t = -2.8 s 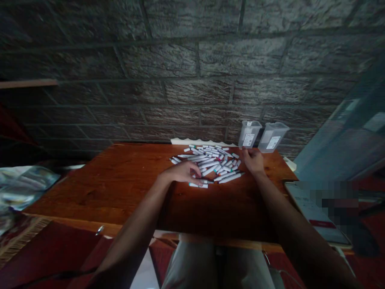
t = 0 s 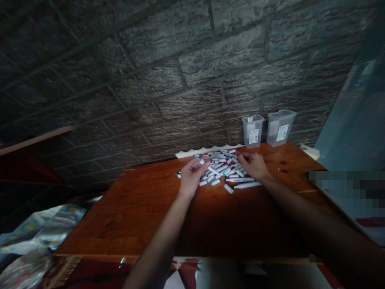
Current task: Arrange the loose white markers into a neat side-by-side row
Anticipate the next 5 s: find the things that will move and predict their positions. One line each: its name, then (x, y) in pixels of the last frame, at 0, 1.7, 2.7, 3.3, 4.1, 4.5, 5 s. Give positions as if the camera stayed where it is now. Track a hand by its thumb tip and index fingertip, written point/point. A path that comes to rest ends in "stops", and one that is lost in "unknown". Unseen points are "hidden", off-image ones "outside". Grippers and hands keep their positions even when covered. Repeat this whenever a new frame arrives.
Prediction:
white marker: (200, 160) (209, 167) (165, 172) (164, 171) (162, 176) stops
white marker: hidden hidden (186, 178) (186, 178) (186, 180) (182, 176) (170, 171)
left hand: (209, 164)/(207, 159) (207, 165)/(206, 159) (166, 165)/(167, 168) (168, 171)/(166, 173) (186, 172)/(181, 178) (180, 169)/(181, 175) (171, 171)/(167, 172)
right hand: (236, 153)/(242, 165) (227, 157)/(230, 169) (228, 158)/(233, 171) stops

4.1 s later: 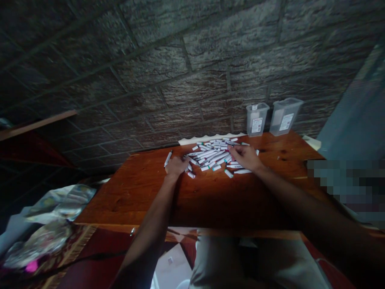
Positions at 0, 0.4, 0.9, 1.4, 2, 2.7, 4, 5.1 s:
white marker: (188, 165) (185, 161) (174, 156) (171, 157) (169, 159) stops
left hand: (189, 158)/(184, 164) (183, 155)/(184, 161) (174, 157)/(171, 158) (173, 160)/(169, 158) (171, 158)/(167, 163) (181, 175)/(168, 166) (220, 155)/(222, 149) (208, 153)/(207, 159)
right hand: (229, 148)/(233, 159) (229, 147)/(234, 158) (229, 147)/(234, 159) (229, 148)/(233, 158) (228, 148)/(233, 160) (230, 146)/(234, 158) (244, 141)/(243, 142) (241, 144)/(239, 146)

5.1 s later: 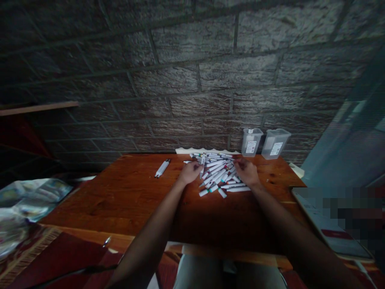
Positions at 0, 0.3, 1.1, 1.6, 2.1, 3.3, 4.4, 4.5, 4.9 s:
white marker: (202, 166) (203, 157) (203, 156) (207, 160) (206, 158) (205, 171) (178, 165) (176, 166) (170, 167)
left hand: (203, 165)/(202, 171) (204, 158)/(205, 161) (206, 162)/(205, 160) (210, 167)/(211, 161) (209, 164)/(209, 159) (209, 164)/(207, 161) (180, 169)/(177, 169) (179, 167)/(176, 167) (173, 165)/(167, 167)

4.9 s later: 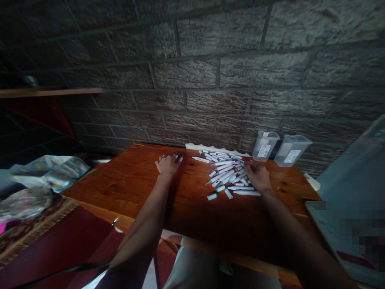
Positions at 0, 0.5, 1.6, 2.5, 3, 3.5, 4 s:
left hand: (182, 158)/(176, 160) (178, 159)/(171, 156) (195, 160)/(196, 151) (197, 154)/(199, 148) (199, 152)/(199, 153) (202, 155)/(201, 154) (204, 159)/(203, 156)

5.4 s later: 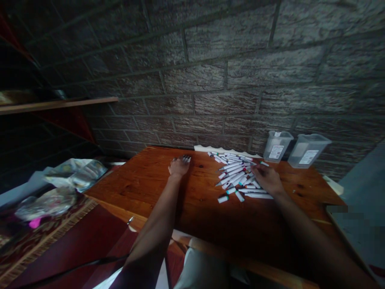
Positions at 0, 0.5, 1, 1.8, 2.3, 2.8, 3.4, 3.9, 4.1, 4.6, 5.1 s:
white marker: (189, 161) (188, 160) (188, 161) (205, 174) (189, 162) (187, 160) (188, 160) stops
left hand: (189, 162)/(184, 158) (188, 162)/(184, 159) (187, 161)/(185, 161) (206, 170)/(208, 171) (189, 162)/(190, 160) (189, 161)/(183, 158) (190, 161)/(186, 159) (191, 162)/(184, 160) (191, 162)/(184, 162) (191, 162)/(184, 162) (191, 160)/(182, 158)

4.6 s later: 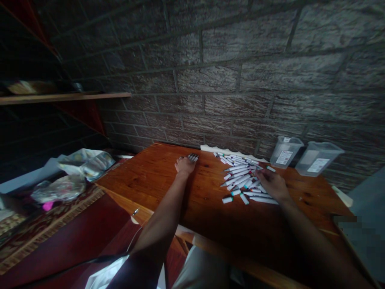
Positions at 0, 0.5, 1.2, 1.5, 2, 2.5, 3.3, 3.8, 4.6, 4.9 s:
white marker: hidden hidden (233, 177) (233, 177) (225, 173) (225, 172) (223, 163) (222, 160) (216, 153) (212, 158)
left hand: (196, 160)/(189, 160) (196, 159)/(188, 156) (228, 181)/(229, 179) (226, 182)/(226, 180) (228, 178)/(226, 178) (223, 177)/(225, 176) (225, 162)/(225, 156) (221, 159)/(221, 152) (221, 156)/(220, 159) (216, 159)/(214, 162)

